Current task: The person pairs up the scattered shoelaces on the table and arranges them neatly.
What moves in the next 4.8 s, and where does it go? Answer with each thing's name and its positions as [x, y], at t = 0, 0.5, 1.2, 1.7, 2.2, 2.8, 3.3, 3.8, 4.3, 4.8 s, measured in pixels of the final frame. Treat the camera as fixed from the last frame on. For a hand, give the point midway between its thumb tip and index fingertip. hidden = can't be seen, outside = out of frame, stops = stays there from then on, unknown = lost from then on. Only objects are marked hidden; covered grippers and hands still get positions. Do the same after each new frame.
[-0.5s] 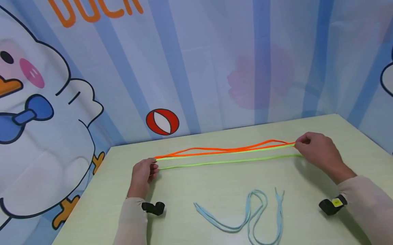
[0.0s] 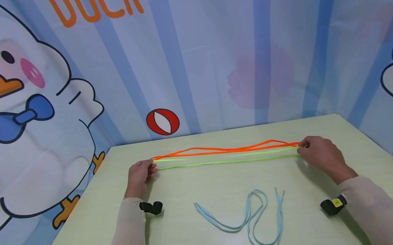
left hand: [155, 157] [151, 158] [152, 160] [152, 160] [149, 159] [156, 158] [163, 156] [173, 157] [185, 161] [197, 168]
right hand: [292, 147] [291, 148] [294, 149] [296, 150] [299, 149] [293, 147] [283, 148] [271, 158] [261, 168] [250, 178]

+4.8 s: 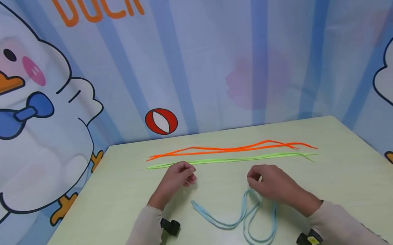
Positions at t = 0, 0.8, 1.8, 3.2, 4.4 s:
light blue shoelace: [247, 193] [247, 193] [238, 211] [231, 195] [236, 188]
left hand: [194, 167] [205, 176] [208, 188] [213, 195] [205, 184]
right hand: [246, 177] [231, 201] [229, 214] [229, 192] [232, 182]

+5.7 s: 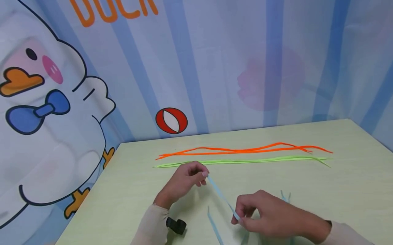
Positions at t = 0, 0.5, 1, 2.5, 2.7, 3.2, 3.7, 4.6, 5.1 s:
light blue shoelace: [238, 218] [241, 208] [250, 182] [252, 163] [251, 161] [248, 157] [248, 156] [249, 152] [248, 151]
left hand: [207, 169] [200, 161] [198, 160] [188, 155] [184, 154] [179, 153] [178, 153] [175, 153] [173, 153]
right hand: [237, 212] [236, 200] [248, 178] [264, 158] [266, 156] [273, 153] [278, 151] [289, 142] [290, 139]

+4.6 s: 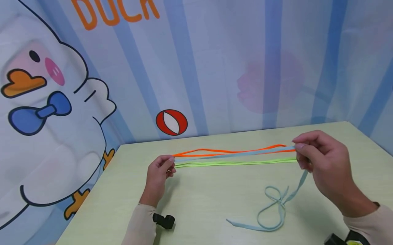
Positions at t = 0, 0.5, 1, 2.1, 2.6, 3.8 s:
light blue shoelace: [249, 153] [247, 152] [245, 153] [240, 165] [240, 172] [241, 175]
left hand: [175, 154] [173, 154] [170, 155] [166, 161] [166, 165] [166, 168]
right hand: [288, 144] [289, 141] [289, 141] [291, 155] [295, 161] [298, 163]

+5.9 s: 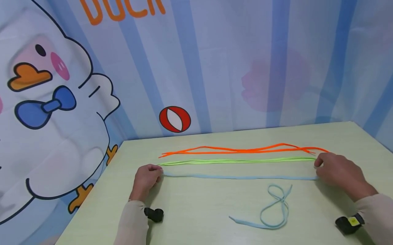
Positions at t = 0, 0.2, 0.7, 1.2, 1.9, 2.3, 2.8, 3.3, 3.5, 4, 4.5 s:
light blue shoelace: [273, 203] [273, 203] [273, 203] [273, 203] [273, 203] [273, 203] [274, 205] [271, 202] [269, 202] [264, 201] [262, 198]
left hand: [164, 166] [163, 165] [161, 162] [167, 162] [178, 163] [181, 163] [186, 164] [194, 167] [199, 168] [216, 170] [239, 178]

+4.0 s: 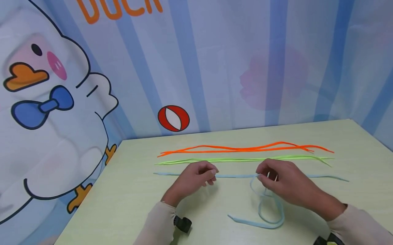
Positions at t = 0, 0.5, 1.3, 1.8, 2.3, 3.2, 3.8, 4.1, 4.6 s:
light blue shoelace: [262, 199] [261, 197] [248, 181] [252, 177] [255, 175] [261, 169] [266, 166] [268, 164] [271, 163]
left hand: [215, 169] [238, 177] [239, 184] [235, 179] [230, 176] [222, 173] [219, 171] [216, 170] [209, 167]
right hand: [253, 172] [248, 175] [250, 174] [255, 171] [258, 166] [263, 161] [266, 159] [267, 158] [270, 156]

